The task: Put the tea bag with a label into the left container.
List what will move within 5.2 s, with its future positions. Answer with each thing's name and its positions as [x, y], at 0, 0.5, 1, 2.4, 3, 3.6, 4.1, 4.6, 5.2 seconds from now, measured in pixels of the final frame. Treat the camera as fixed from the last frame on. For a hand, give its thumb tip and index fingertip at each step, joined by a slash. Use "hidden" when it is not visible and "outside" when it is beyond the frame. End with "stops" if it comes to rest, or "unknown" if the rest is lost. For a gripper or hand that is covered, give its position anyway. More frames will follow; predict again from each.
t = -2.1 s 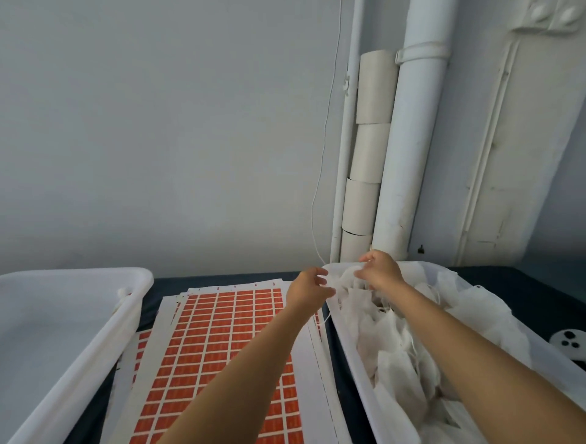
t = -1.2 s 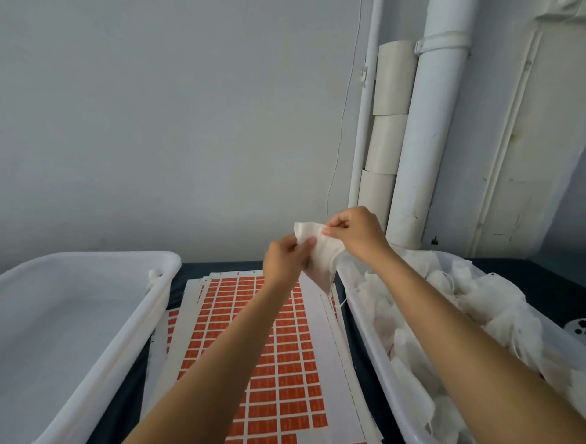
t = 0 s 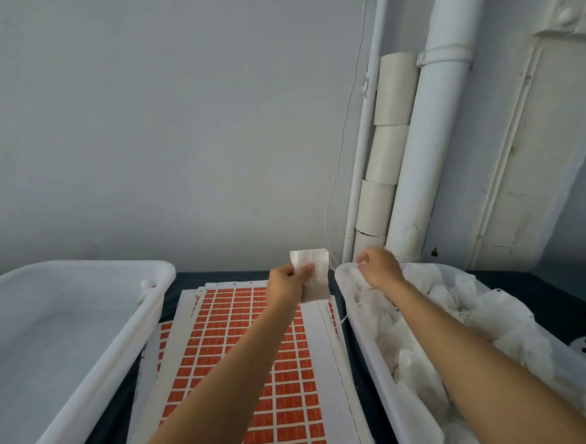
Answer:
white drawstring tea bag: [312, 274] [273, 323] [264, 361] [260, 367] [252, 359] [261, 374] [254, 373] [261, 374] [258, 377]
left hand: [310, 262]/[304, 266] [272, 307]/[270, 317] [279, 339]/[268, 336] [279, 345]/[273, 354] [256, 332]/[267, 338] [260, 340]/[266, 331] [254, 342]/[252, 338] [267, 349]/[273, 342] [268, 354]/[264, 350]
right hand: [368, 262]/[359, 263] [273, 300]/[285, 294] [277, 332]/[273, 334] [297, 332]/[299, 335] [266, 352]/[264, 350] [264, 353]/[266, 350] [259, 358]/[261, 360] [264, 350]/[266, 353] [277, 338]/[275, 333]

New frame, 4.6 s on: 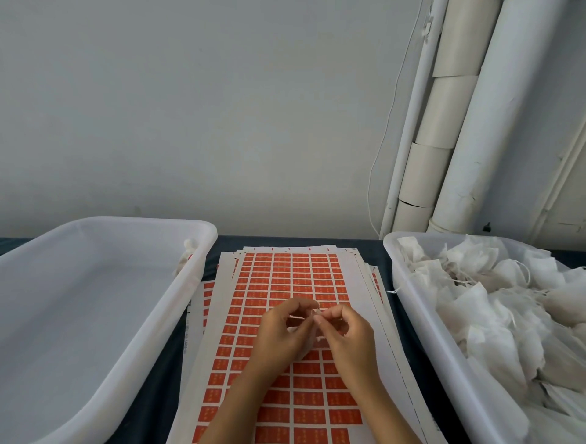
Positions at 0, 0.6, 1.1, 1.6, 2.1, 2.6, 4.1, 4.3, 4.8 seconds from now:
white drawstring tea bag: [311, 337] [307, 340] [305, 343] [298, 344] [297, 347] [301, 345] [303, 340] [305, 340] [306, 329]
left hand: [316, 313]/[324, 306] [316, 318]/[313, 313] [315, 320]/[307, 309] [307, 320]/[309, 320] [308, 319]/[305, 323] [308, 317]/[309, 319] [303, 319]/[306, 319] [308, 332]/[312, 323] [321, 325]/[318, 317]
right hand: [313, 313]/[317, 316] [328, 302]/[324, 297] [316, 312]/[314, 312] [314, 321]/[310, 321] [304, 325]/[305, 325] [307, 319]/[309, 321] [317, 311]/[313, 314] [318, 311]/[313, 313] [330, 302]/[322, 306]

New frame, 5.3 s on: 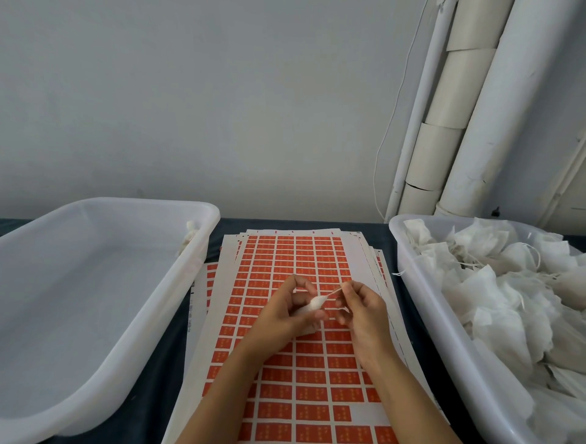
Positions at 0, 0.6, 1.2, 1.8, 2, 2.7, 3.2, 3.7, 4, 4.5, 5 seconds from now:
white drawstring tea bag: [309, 313] [305, 314] [305, 316] [305, 323] [311, 325] [311, 353] [311, 355] stops
left hand: [325, 311]/[321, 292] [307, 288]/[312, 296] [313, 295]/[312, 295] [316, 299]/[313, 299] [325, 303]/[323, 303] [325, 325]/[324, 326] [325, 326]/[326, 329] stops
right hand: [344, 281]/[335, 284] [349, 282]/[344, 286] [308, 304]/[309, 306] [316, 297]/[321, 310] [326, 298]/[333, 313] [375, 401]/[367, 389] [369, 402]/[359, 377] [377, 416]/[363, 386] outside/[374, 415] outside/[370, 413] [352, 374]/[370, 375]

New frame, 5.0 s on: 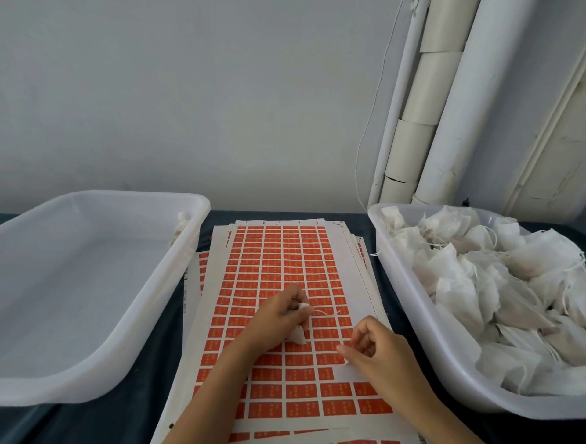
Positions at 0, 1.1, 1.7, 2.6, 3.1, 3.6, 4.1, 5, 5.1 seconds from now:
white drawstring tea bag: [298, 330] [297, 330] [297, 331] [291, 305] [288, 303] stops
red sticker label: [343, 358] [346, 356] [348, 357] [306, 253] [299, 267] [297, 270] [297, 271] [294, 272] [292, 271]
left hand: [311, 302]/[311, 305] [310, 303]/[310, 306] [310, 304]/[311, 307] [287, 273]/[293, 277] [288, 274]/[291, 269] [288, 271]/[292, 274] [289, 274]/[295, 279] [293, 273]/[296, 276] [289, 273]/[291, 275]
right hand: [333, 340]/[349, 340] [342, 345]/[351, 340] [340, 347]/[353, 350] [310, 249]/[306, 251] [305, 268]/[299, 268] [301, 274]/[295, 275] [299, 273]/[297, 275] [298, 272]/[297, 275] [309, 268]/[304, 273]

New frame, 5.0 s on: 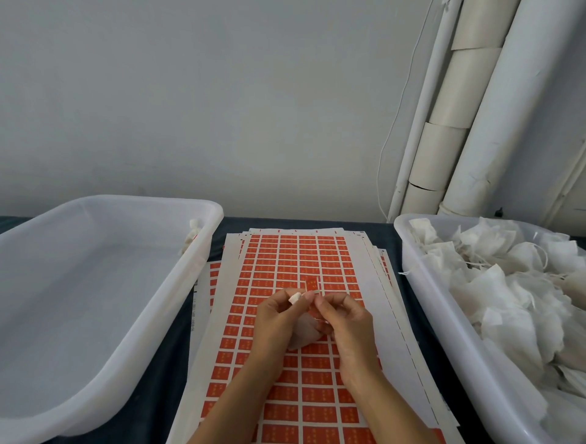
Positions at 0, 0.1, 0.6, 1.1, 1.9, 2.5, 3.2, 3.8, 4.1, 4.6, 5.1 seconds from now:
left hand: [312, 293]/[315, 295] [307, 292]/[309, 294] [305, 291]/[312, 298] [309, 293]/[311, 299] [310, 290]/[310, 294] [299, 281]/[310, 297] [312, 295]/[314, 304] [311, 289]/[312, 294] [310, 292]/[312, 294] [314, 293]/[318, 298] [319, 294]/[322, 301]
right hand: [318, 292]/[316, 294] [330, 288]/[324, 293] [307, 305]/[310, 299] [326, 290]/[323, 295] [321, 288]/[329, 274] [332, 294]/[327, 294] [323, 300]/[323, 295] [320, 297]/[322, 295] [319, 295]/[321, 295] [327, 289]/[328, 291] [323, 291]/[326, 292]

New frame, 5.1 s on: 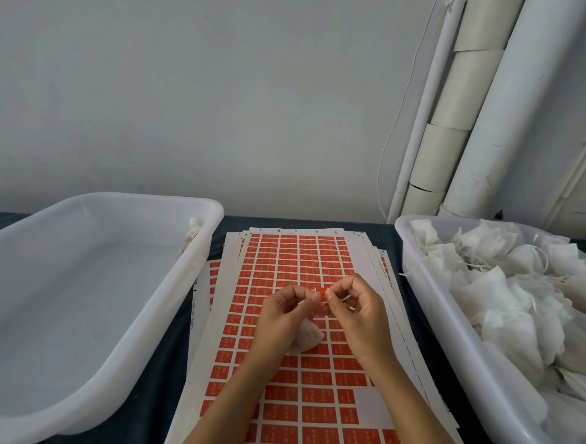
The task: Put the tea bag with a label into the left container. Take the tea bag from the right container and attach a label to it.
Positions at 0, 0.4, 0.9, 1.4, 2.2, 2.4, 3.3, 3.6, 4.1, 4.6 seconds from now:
white drawstring tea bag: [308, 334] [308, 333] [311, 333] [311, 328] [301, 270] [288, 208] [186, 230] [190, 240] [181, 243] [181, 243]
red sticker label: [321, 295] [321, 293] [319, 295] [327, 295] hidden hidden hidden hidden [196, 229] [196, 229]
left hand: [319, 294]/[323, 301] [323, 294]/[322, 298] [324, 296]/[323, 301] [332, 314]/[317, 296] [299, 281]/[293, 276] [281, 218]/[277, 217] [179, 237]/[177, 233] [183, 251]/[184, 249] [182, 218]/[180, 212] [298, 174]/[301, 168]
right hand: [324, 291]/[327, 293] [322, 293]/[328, 290] [325, 287]/[324, 301] [336, 285]/[324, 293] [300, 283]/[308, 276] [284, 223]/[298, 216] [200, 218]/[203, 212] [201, 230]/[205, 219] [191, 208]/[186, 216] [322, 182]/[308, 185]

